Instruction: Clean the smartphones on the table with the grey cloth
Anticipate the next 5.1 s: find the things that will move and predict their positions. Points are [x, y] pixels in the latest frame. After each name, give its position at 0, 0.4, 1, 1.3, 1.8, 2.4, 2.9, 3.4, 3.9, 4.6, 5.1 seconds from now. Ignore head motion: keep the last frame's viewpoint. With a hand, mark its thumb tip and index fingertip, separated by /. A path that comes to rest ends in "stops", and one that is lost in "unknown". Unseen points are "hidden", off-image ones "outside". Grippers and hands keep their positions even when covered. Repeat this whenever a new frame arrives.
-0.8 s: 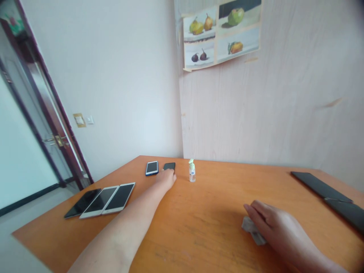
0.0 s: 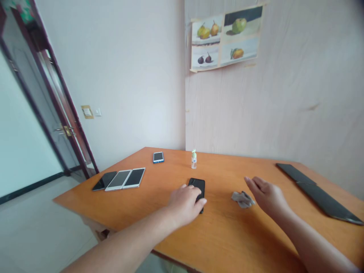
left hand: [204, 200]/[200, 199] [190, 173]/[189, 180] [193, 178]/[191, 183] [193, 172]/[192, 176] [194, 165]/[195, 166] [196, 164]/[198, 171] [195, 164]/[194, 173] [195, 164]/[198, 170] [195, 164]/[198, 169] [194, 165]/[195, 171] [193, 166]/[193, 170]
right hand: [245, 180]/[255, 192] [235, 171]/[232, 174] [199, 195]/[206, 198] [199, 195]/[205, 198] [212, 175]/[208, 175] [212, 176]/[206, 173] [212, 179]/[205, 180] [214, 176]/[214, 175] [210, 177]/[213, 180] stops

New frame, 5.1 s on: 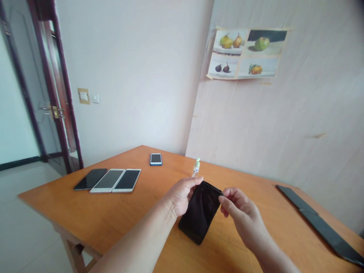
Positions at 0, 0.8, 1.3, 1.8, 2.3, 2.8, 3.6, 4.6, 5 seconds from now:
black smartphone: [200, 212] [200, 214] [200, 208] [209, 203] [218, 208] [214, 210] [213, 210] [210, 218] [211, 217]
black phone case: [200, 212] [199, 213] [199, 207] [196, 200] [188, 195] [181, 196] [179, 198] [178, 198] [176, 191]
left hand: [203, 179]/[203, 183] [203, 178]/[201, 184] [201, 174]/[201, 180] [197, 179]/[198, 179] [187, 173]/[188, 172] [183, 178]/[183, 177] [185, 180]/[181, 177] [184, 197]/[189, 186] [210, 205]/[208, 191]
right hand: [222, 196]/[223, 199] [219, 198]/[221, 200] [216, 197]/[216, 207] [227, 192]/[226, 200] [230, 192]/[229, 198] [224, 193]/[223, 200] [221, 194]/[221, 200] [222, 202]/[222, 193] [254, 184]/[251, 188]

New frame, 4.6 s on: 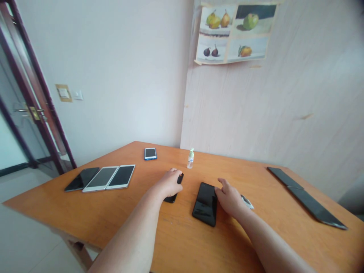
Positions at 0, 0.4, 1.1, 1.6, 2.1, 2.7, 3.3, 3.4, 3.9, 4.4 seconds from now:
black smartphone: [206, 203] [206, 203] [214, 200] [209, 203] [210, 203] [209, 202] [209, 200] [206, 207] [206, 206] [208, 204]
grey cloth: [247, 202] [247, 202] [240, 201] [229, 190] [211, 203] [198, 211] [192, 210] [202, 194] [201, 195] [201, 198]
left hand: [179, 187]/[184, 176] [205, 192]/[203, 179] [215, 226]/[214, 187] [204, 228]/[204, 191] [198, 216]/[204, 194] [194, 212]/[201, 197] [188, 199]/[198, 192] [188, 199]/[198, 192] [189, 198]/[197, 192] [192, 199]/[199, 194]
right hand: [216, 188]/[216, 180] [245, 168]/[242, 172] [239, 200]/[248, 199] [231, 189]/[226, 189] [217, 215]/[206, 204] [210, 223]/[199, 206] [204, 218]/[193, 203] [209, 205]/[202, 191] [208, 206]/[203, 191] [207, 212]/[202, 194]

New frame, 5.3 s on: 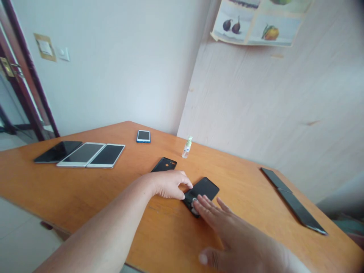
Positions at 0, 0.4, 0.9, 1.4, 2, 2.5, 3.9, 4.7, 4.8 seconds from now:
grey cloth: [195, 206] [215, 195] [212, 190] [208, 185] [207, 183] [213, 185] [197, 214] [210, 187] [205, 188]
right hand: [206, 254]/[199, 202] [211, 220]/[212, 192] [207, 201]/[210, 184] [204, 197]/[204, 182] [201, 192]/[202, 178] [206, 193]/[208, 179] [201, 245]/[195, 202] [207, 200]/[209, 183] [203, 205]/[204, 184]

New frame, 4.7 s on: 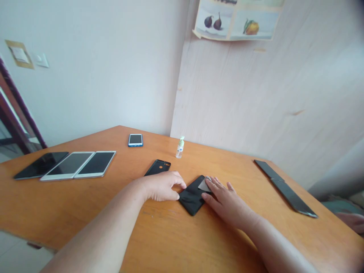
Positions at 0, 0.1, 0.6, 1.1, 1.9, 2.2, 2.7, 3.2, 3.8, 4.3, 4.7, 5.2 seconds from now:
black smartphone: [195, 195] [195, 195] [195, 195] [194, 195] [197, 191] [194, 192] [198, 192] [202, 186] [208, 189] [204, 187] stops
grey cloth: [205, 185] [200, 186] [202, 180] [209, 186] [196, 204] [206, 191] [201, 193] [219, 179] [222, 172] [224, 171] [203, 175] [220, 170]
left hand: [177, 198]/[187, 193] [176, 196]/[186, 192] [175, 193]/[184, 189] [175, 191]/[183, 191] [177, 185]/[180, 183] [184, 184]/[185, 180] [196, 219]/[199, 193] [195, 198]/[197, 193] [200, 184]/[200, 191] [195, 190]/[187, 195] [197, 188]/[195, 192] [197, 188]/[190, 192]
right hand: [202, 199]/[204, 181] [199, 204]/[199, 182] [198, 191]/[201, 176] [205, 199]/[207, 182] [198, 234]/[193, 201] [207, 204]/[203, 191] [206, 196]/[205, 197] [220, 179]/[218, 180] [229, 174]/[221, 171] [230, 174]/[223, 169] [208, 189]/[197, 180] [215, 183]/[207, 175]

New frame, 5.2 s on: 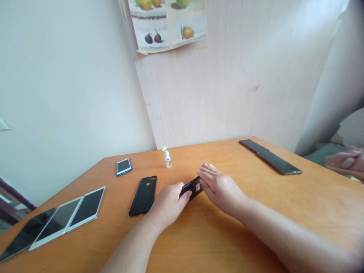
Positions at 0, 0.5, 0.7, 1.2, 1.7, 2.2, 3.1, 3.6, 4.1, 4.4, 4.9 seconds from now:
black smartphone: [196, 187] [197, 186] [197, 185] [197, 185] [197, 185] [196, 185] [198, 180] [195, 184] [191, 185] [191, 188] [192, 192]
grey cloth: [204, 167] [209, 168] [219, 167] [209, 173] [211, 170] [210, 172] [187, 187] [212, 179] [209, 179] stops
left hand: [190, 192]/[186, 198] [191, 192]/[185, 199] [190, 192]/[185, 199] [189, 192]/[184, 199] [190, 193]/[185, 200] [191, 193]/[185, 200] [192, 192]/[190, 199] [190, 192]/[185, 200] [186, 190]/[184, 187] [185, 194]/[182, 195] [191, 199]/[184, 197]
right hand: [203, 181]/[195, 175] [216, 166]/[210, 162] [224, 158]/[221, 151] [211, 170]/[208, 169] [212, 169]/[208, 173] [210, 170]/[205, 171] [195, 186]/[187, 182] [213, 172]/[212, 180] [211, 175]/[211, 181] [210, 178]/[208, 180] [211, 178]/[204, 175]

